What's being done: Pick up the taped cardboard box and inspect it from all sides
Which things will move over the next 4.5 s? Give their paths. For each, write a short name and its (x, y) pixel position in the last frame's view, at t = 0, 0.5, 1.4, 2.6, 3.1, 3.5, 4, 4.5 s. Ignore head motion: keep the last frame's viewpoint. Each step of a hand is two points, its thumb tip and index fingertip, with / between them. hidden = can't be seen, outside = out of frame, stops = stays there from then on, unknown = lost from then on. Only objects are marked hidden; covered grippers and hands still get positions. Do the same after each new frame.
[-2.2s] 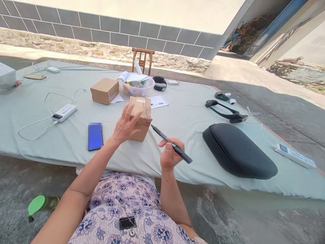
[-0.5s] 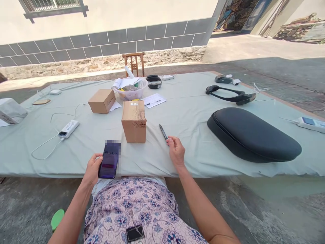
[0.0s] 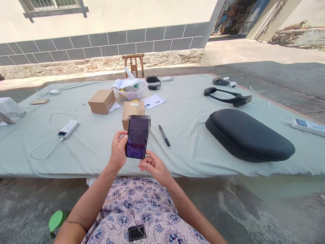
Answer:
taped cardboard box: (133, 112) (133, 112) (133, 112) (133, 112) (134, 117) (130, 125) (134, 131) (135, 131)
smartphone with blue screen: (138, 137) (138, 139) (99, 136) (98, 146) stops
left hand: (129, 135)/(126, 134) (128, 138)/(126, 138) (92, 139)/(89, 138) (108, 129)/(102, 119) (145, 128)/(144, 120) (131, 128)/(129, 122) (121, 140)/(118, 133) (125, 144)/(119, 136)
right hand: (142, 163)/(140, 152) (142, 156)/(141, 155) (152, 157)/(152, 156) (151, 149)/(150, 144) (145, 149)/(145, 140) (147, 147)/(147, 138) (148, 141)/(151, 136) (148, 146)/(150, 145)

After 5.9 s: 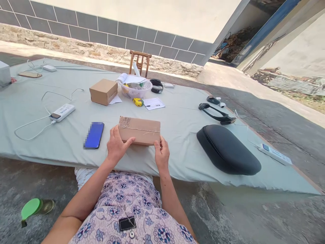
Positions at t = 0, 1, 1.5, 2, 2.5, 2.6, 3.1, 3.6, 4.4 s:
left hand: (133, 137)/(118, 125) (126, 144)/(125, 128) (136, 150)/(136, 138) (127, 152)/(128, 141) (128, 141)/(127, 131) (134, 138)/(133, 130) (126, 135)/(130, 131) (123, 137)/(127, 137) (122, 137)/(122, 133)
right hand: (156, 141)/(158, 134) (139, 145)/(138, 146) (150, 139)/(156, 133) (155, 144)/(152, 142) (149, 142)/(146, 142) (149, 143)/(146, 142) (141, 151)/(143, 146) (149, 147)/(148, 143) (145, 150)/(149, 140)

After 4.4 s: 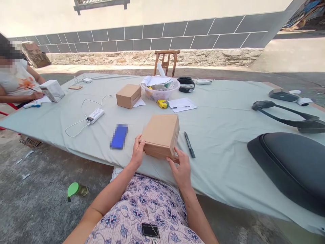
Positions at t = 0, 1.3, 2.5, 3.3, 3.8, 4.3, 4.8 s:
taped cardboard box: (161, 136) (154, 133) (161, 142) (163, 142) (163, 139) stops
left hand: (144, 140)/(144, 136) (150, 145)/(142, 132) (148, 160)/(144, 139) (146, 144)/(141, 136) (155, 151)/(139, 134) (151, 146)/(138, 133) (138, 150)/(139, 150)
right hand: (169, 157)/(174, 147) (152, 153)/(151, 145) (186, 145)/(184, 142) unknown

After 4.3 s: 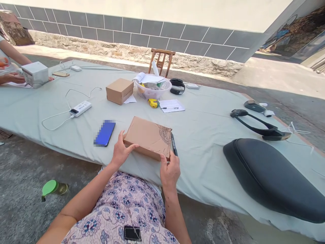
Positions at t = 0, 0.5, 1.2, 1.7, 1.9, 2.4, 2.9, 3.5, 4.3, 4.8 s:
taped cardboard box: (148, 138) (148, 138) (152, 140) (151, 140) (151, 136) (151, 131) (150, 132) (150, 133) (148, 133) (149, 137)
left hand: (136, 145)/(125, 131) (123, 148)/(125, 148) (140, 149)/(127, 133) (137, 146)/(128, 132) (132, 140)/(128, 130) (125, 141)/(127, 142) (124, 140)/(125, 138) (136, 135)/(129, 125) (142, 136)/(136, 127) (136, 136)/(137, 128)
right hand: (163, 155)/(167, 150) (161, 160)/(162, 160) (159, 156)/(172, 153) (163, 156)/(171, 152) (169, 154)/(171, 149) (160, 151)/(161, 151) (161, 150)/(165, 148) (157, 141)/(165, 141) (159, 141)/(161, 139) (162, 149)/(161, 145)

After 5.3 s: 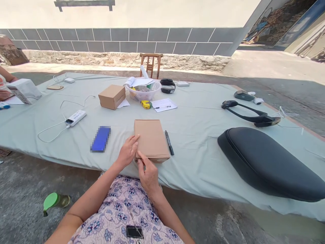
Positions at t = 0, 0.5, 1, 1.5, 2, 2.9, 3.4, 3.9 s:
taped cardboard box: (151, 140) (149, 139) (148, 140) (146, 139) (148, 135) (140, 133) (145, 134) (147, 139)
left hand: (137, 143)/(140, 136) (140, 153)/(138, 138) (142, 156)/(140, 141) (136, 154)/(136, 140) (129, 147)/(133, 142) (134, 146)/(130, 135) (141, 152)/(139, 141) (140, 161)/(137, 149)
right hand: (140, 161)/(136, 152) (160, 156)/(160, 149) (167, 154)/(164, 153) (161, 159)/(161, 157) (158, 156)/(155, 153) (147, 148)/(144, 147) (142, 153)/(138, 152) (143, 158)/(147, 150)

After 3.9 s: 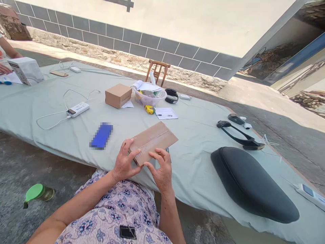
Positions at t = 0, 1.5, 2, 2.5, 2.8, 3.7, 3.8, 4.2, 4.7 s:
taped cardboard box: (152, 143) (151, 143) (146, 149) (154, 155) (156, 157) (153, 142) (153, 139) (153, 135) (152, 136)
left hand: (141, 162)/(141, 151) (135, 150)/(130, 142) (135, 151)/(130, 142) (138, 158)/(136, 143) (145, 166)/(139, 141) (146, 147)/(137, 130) (148, 140)/(139, 126) (142, 142)/(139, 130) (137, 150)/(136, 137)
right hand: (146, 161)/(150, 153) (149, 161)/(162, 148) (152, 162)/(164, 148) (169, 161)/(176, 149) (171, 158)/(177, 148) (156, 152)/(174, 139) (159, 146)/(171, 135) (150, 152)/(157, 145) (149, 156)/(155, 148)

